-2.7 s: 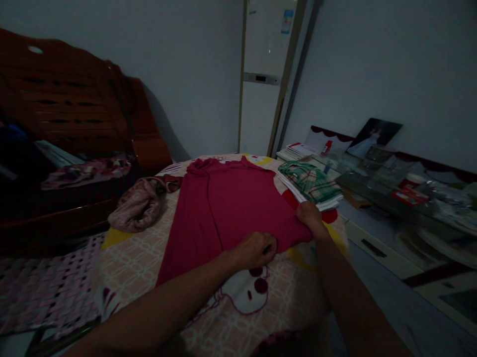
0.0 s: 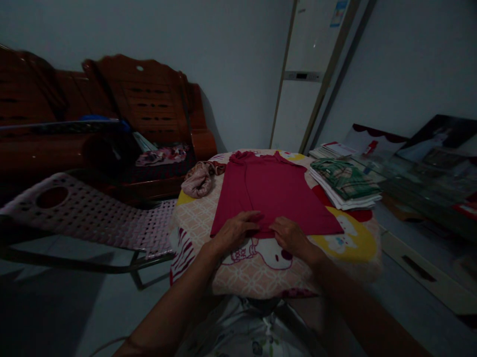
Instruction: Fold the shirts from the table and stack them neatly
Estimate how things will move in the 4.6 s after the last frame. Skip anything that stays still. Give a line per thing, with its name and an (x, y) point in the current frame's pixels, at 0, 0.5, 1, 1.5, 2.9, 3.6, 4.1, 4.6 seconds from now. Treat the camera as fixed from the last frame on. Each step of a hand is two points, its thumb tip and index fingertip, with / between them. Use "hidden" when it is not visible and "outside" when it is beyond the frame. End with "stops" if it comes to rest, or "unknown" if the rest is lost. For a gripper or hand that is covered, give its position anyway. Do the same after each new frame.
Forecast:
left hand: (250, 230)/(263, 229) (251, 232)/(253, 235) (238, 232)/(245, 233) (248, 234)/(252, 229) (246, 231)/(253, 227) (241, 174)/(244, 175) (250, 175)/(247, 175) (255, 175)/(251, 172)
right hand: (276, 232)/(270, 233) (276, 234)/(273, 239) (279, 236)/(275, 240) (277, 236)/(276, 242) (292, 221)/(285, 223) (260, 225)/(252, 225) (253, 236)/(242, 234) (250, 236)/(243, 237)

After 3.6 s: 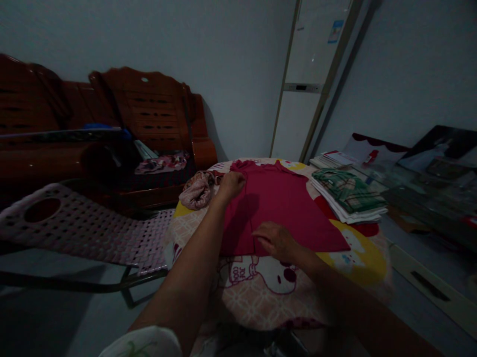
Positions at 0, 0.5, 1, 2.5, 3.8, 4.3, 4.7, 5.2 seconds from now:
magenta shirt: (272, 208) (273, 210) (274, 211) (268, 212) (254, 203) (255, 208) stops
left hand: (242, 185)/(245, 186) (251, 185)/(248, 185) (255, 185)/(252, 182) (271, 198)/(270, 191) (297, 190)/(301, 188) (272, 181)/(273, 176) (265, 181)/(268, 173) (261, 181)/(266, 174)
right hand: (261, 240)/(253, 241) (254, 253)/(242, 251) (250, 252)/(243, 253) (334, 227)/(335, 229) (286, 235)/(284, 235) (281, 241)/(274, 237) (275, 245)/(270, 239) (265, 250)/(259, 243)

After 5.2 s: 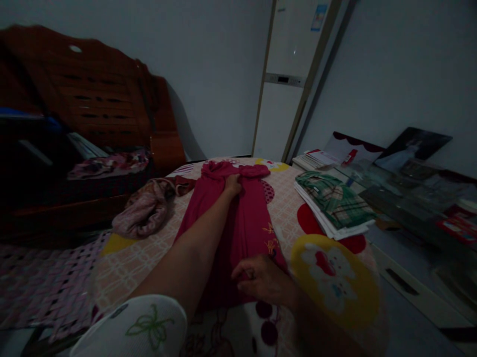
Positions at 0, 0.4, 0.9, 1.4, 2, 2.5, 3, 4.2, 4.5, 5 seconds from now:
left hand: (238, 188)/(244, 179) (235, 192)/(239, 187) (233, 243)/(255, 231) (243, 268)/(257, 270) (254, 252)/(255, 252) (244, 280)/(250, 284) (250, 278)/(247, 275) (208, 305)/(220, 289) (208, 307)/(226, 281) (205, 286)/(217, 276)
right hand: (238, 292)/(231, 281) (260, 240)/(258, 244) (283, 244)/(284, 246) (292, 280)/(291, 275) (288, 270)/(288, 271) (301, 284)/(304, 290) (267, 275)/(269, 279) (248, 286)/(250, 292) (266, 298)/(254, 288) (268, 276)/(255, 275)

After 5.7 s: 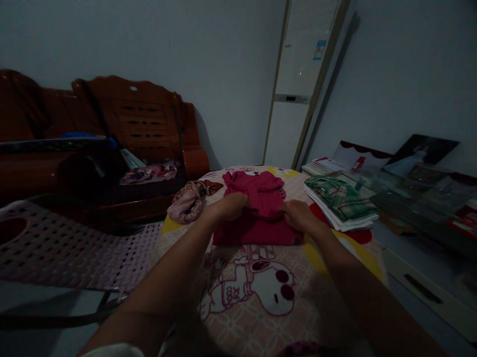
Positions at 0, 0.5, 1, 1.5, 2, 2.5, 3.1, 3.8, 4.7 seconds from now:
magenta shirt: (255, 208) (253, 201) (256, 207) (262, 236) (261, 245) (260, 238) (262, 239) (263, 240) (261, 229)
left hand: (238, 208)/(247, 214) (239, 223)/(246, 216) (242, 230)/(253, 234) (251, 200)/(253, 202) (233, 184)/(235, 188) (237, 186)/(237, 188) (238, 186)/(235, 188) (231, 181)/(229, 188) (227, 185)/(228, 186)
right hand: (286, 212)/(279, 213) (280, 220)/(273, 217) (288, 234)/(287, 238) (289, 232)/(293, 239) (288, 190)/(282, 189) (277, 189)/(276, 190) (280, 188)/(280, 190) (281, 186)/(283, 184) (250, 209)/(252, 208)

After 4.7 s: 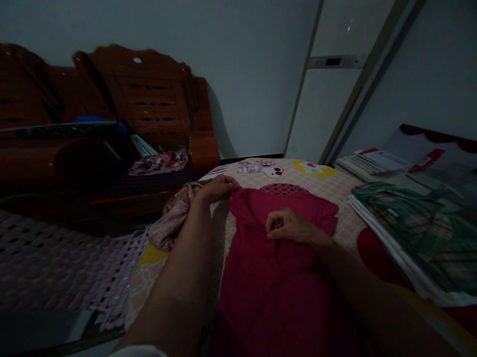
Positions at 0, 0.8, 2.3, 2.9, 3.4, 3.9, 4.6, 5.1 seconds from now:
magenta shirt: (283, 270) (286, 279) (284, 277) (282, 279) stops
left hand: (238, 191)/(240, 191) (243, 208)/(242, 206) (241, 198)/(242, 196) (245, 200)/(248, 199) (237, 186)/(241, 187) (238, 193)/(247, 189) (241, 193)/(239, 194) (240, 195)/(238, 187)
right hand: (268, 237)/(271, 235) (279, 240)/(272, 240) (278, 204)/(274, 202) (274, 206)/(276, 202) (279, 203)/(277, 205) (286, 201)/(283, 199) (290, 200)/(286, 199) (277, 203)/(277, 198)

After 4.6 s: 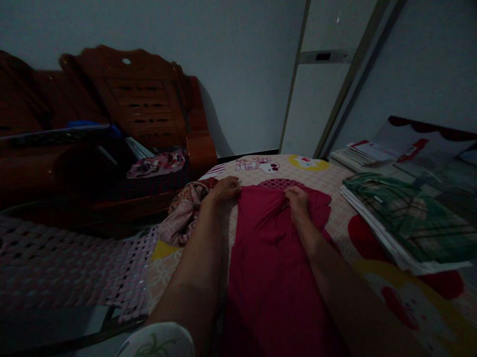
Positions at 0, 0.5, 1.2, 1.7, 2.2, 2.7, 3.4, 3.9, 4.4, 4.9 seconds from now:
left hand: (240, 189)/(238, 191) (239, 192)/(237, 184) (264, 194)/(267, 195) (269, 195)/(275, 196) (269, 198)/(271, 197) (268, 195)/(269, 193) (276, 202)/(278, 196) (307, 220)/(307, 218) (308, 221)/(311, 223) (304, 194)/(310, 205)
right hand: (286, 193)/(283, 192) (275, 197)/(274, 192) (281, 184)/(277, 182) (282, 223)/(286, 236) (279, 232)/(282, 237) (287, 239)/(287, 244) (307, 225)/(308, 233) (312, 215)/(319, 214) (327, 216)/(326, 219) (321, 209)/(320, 210)

